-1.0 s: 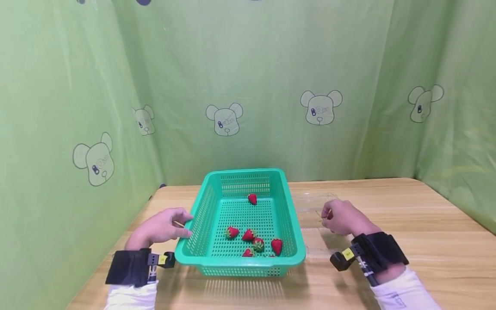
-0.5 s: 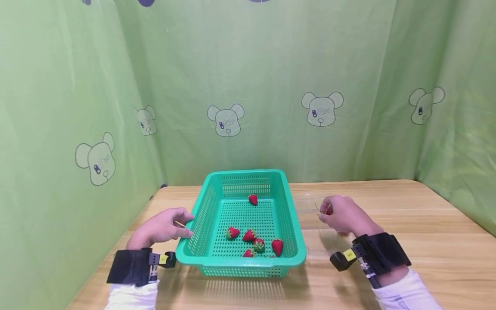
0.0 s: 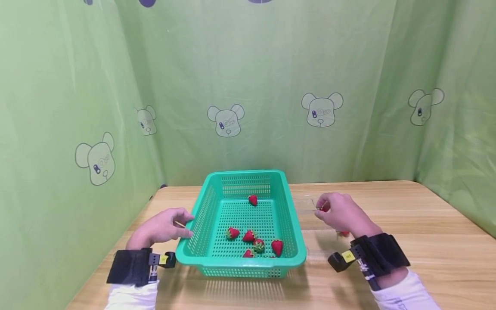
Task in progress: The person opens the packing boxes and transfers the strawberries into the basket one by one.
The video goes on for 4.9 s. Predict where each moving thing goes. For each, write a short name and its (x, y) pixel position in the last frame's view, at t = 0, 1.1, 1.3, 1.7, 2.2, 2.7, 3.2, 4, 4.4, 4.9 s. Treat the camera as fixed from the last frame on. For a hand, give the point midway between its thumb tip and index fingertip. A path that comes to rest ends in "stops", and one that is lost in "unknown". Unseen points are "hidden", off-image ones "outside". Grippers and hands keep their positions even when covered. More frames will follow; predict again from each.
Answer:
small red strawberry: (325, 207) (308, 203) (304, 206) (299, 207) (292, 208) (288, 211) (285, 213) (257, 227) stops
right hand: (327, 212) (310, 205) (308, 205) (303, 207) (297, 210) (292, 213) (290, 214) (300, 207) (317, 201) (339, 210)

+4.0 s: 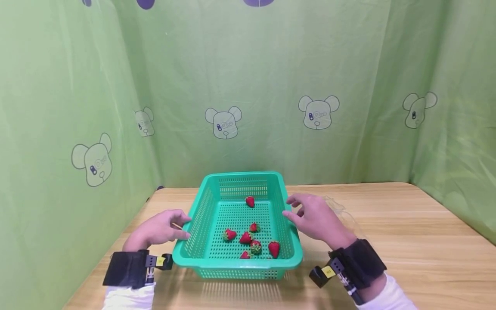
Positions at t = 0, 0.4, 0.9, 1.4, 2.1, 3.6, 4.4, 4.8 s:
small red strawberry: (340, 233) (340, 233) (340, 233) (340, 233) hidden (326, 218) (323, 210) (315, 207)
right hand: (297, 208) (314, 203) (335, 211) (345, 222) (345, 229) (335, 222) (328, 214) (321, 209)

